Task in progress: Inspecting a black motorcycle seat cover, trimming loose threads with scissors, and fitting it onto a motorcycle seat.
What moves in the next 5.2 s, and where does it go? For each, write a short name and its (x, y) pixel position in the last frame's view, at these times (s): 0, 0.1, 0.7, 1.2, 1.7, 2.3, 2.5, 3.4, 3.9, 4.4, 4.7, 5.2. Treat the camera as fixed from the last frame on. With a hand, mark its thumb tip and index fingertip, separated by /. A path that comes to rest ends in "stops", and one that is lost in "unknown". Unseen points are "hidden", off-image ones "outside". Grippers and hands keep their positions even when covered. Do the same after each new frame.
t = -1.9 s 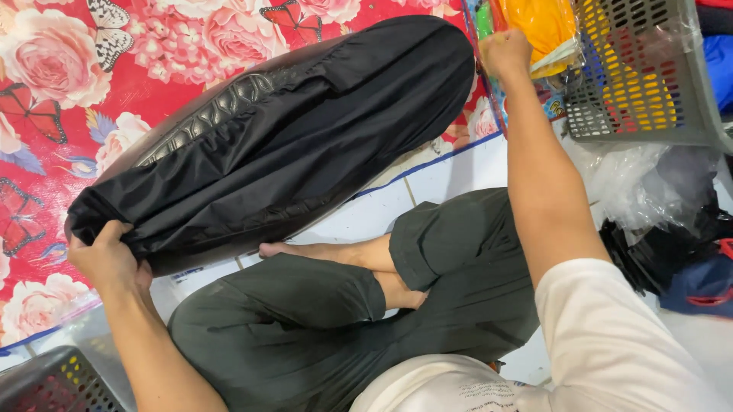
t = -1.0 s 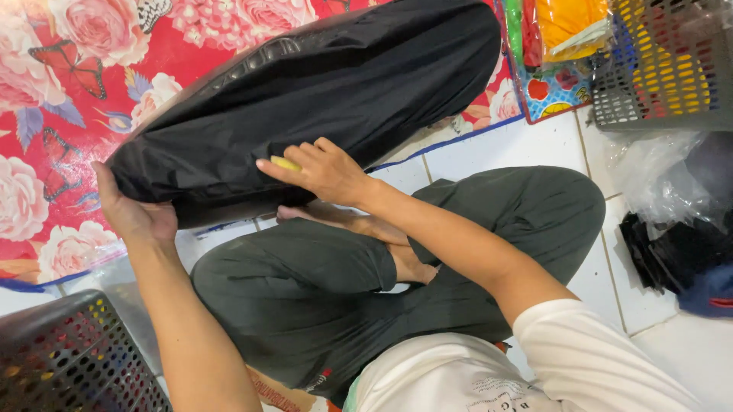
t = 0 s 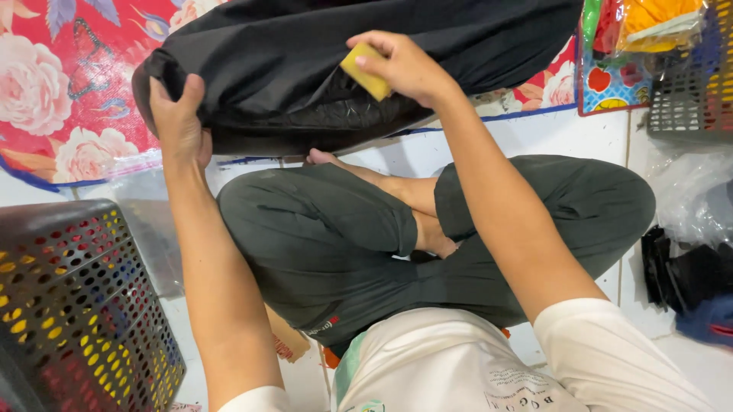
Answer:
black fabric seat cover: (355, 51) (356, 49) (375, 49) (363, 52) (370, 54) (367, 49) (365, 47) (380, 51) (370, 55) (379, 51) (361, 52) (364, 61)
yellow sponge: (366, 71) (371, 65) (291, 109) (521, 73) (527, 80) (530, 65) (453, 83) (276, 95) (562, 30) (245, 67) outside outside
left hand: (200, 78)/(174, 51) (236, 105)/(194, 54) (234, 101)/(206, 61) (224, 105)/(196, 69) (227, 105)/(195, 65) (222, 104)/(196, 67) (223, 101)/(200, 68) (245, 137)/(215, 79) (241, 136)/(199, 73) (249, 133)/(182, 78) (248, 125)/(176, 76) (203, 104)/(184, 92)
right hand: (362, 63)/(350, 47) (361, 57)/(358, 45) (289, 106)/(285, 78) (524, 64)/(540, 53) (527, 78)/(542, 63) (528, 58)/(542, 48) (455, 89)/(460, 74) (275, 97)/(273, 72) (563, 34)/(573, 20) (257, 69)/(241, 50) outside outside

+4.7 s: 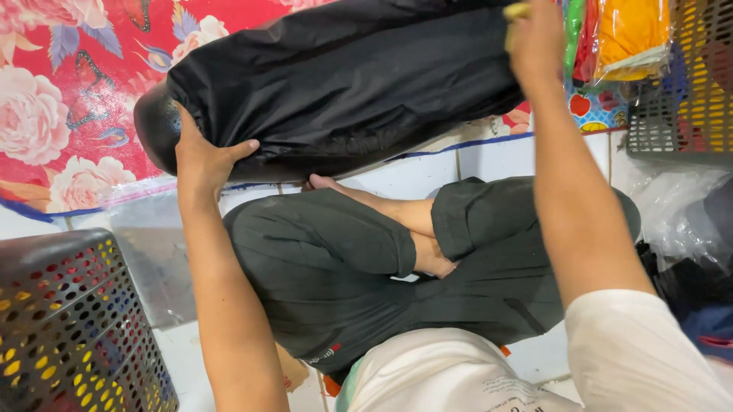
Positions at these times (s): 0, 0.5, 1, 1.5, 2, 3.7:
black fabric seat cover: (361, 80) (363, 87) (353, 88) (387, 79) (370, 89) (357, 102)
yellow sponge: (515, 23) (367, 8) (529, 10) (274, 63) (612, 38) (542, 145)
left hand: (252, 149)/(182, 103) (207, 129)/(188, 118) (200, 141)/(194, 120) (206, 141)/(201, 124) (195, 143)/(191, 129) (163, 136)/(170, 114)
right hand: (524, 24)/(521, 8) outside (526, 4)/outside (291, 64)/(280, 52) (619, 42)/(637, 15) outside

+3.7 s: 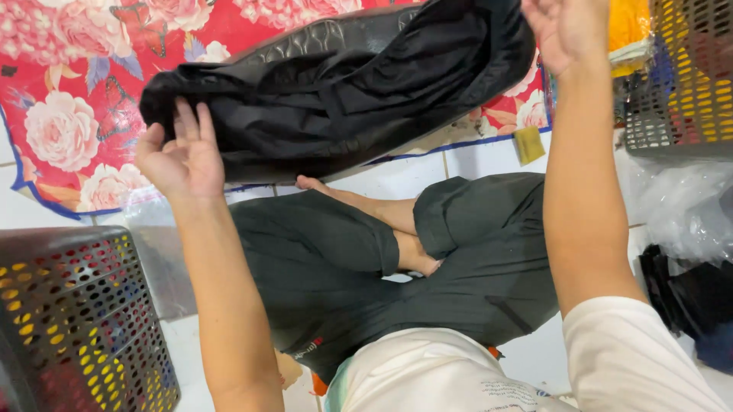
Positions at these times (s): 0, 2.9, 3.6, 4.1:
black fabric seat cover: (338, 103) (9, 49) (353, 109) (388, 114)
left hand: (156, 132)/(165, 114) (64, 122)/(79, 93) (122, 141)/(98, 99) (163, 152)/(145, 141)

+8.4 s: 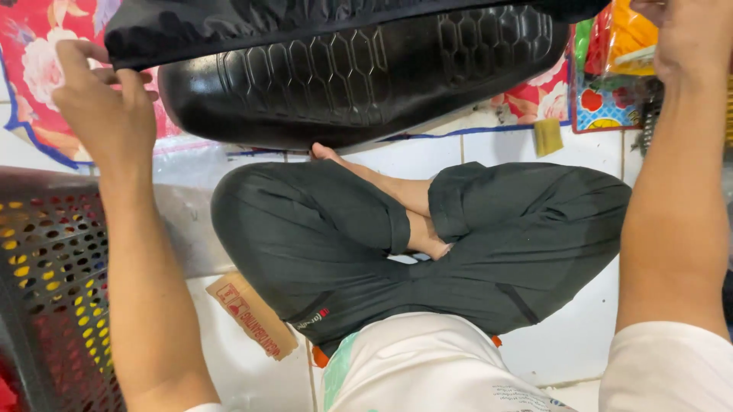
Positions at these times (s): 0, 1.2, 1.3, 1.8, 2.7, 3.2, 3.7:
black fabric seat cover: (309, 14) (352, 37) (350, 37) (354, 45) (347, 41) (353, 35) (353, 47)
left hand: (117, 79)/(105, 58) (173, 69)/(170, 63) (163, 65)/(169, 69) (164, 93)/(162, 80) (162, 99)/(160, 85) (142, 92)/(131, 75) (134, 104)/(113, 86)
right hand: outside (550, 51)/(553, 49) (550, 52)/(553, 50) (559, 56)/(566, 51) (548, 55)/(559, 52) (551, 49)/(563, 46) (531, 54)/(544, 53)

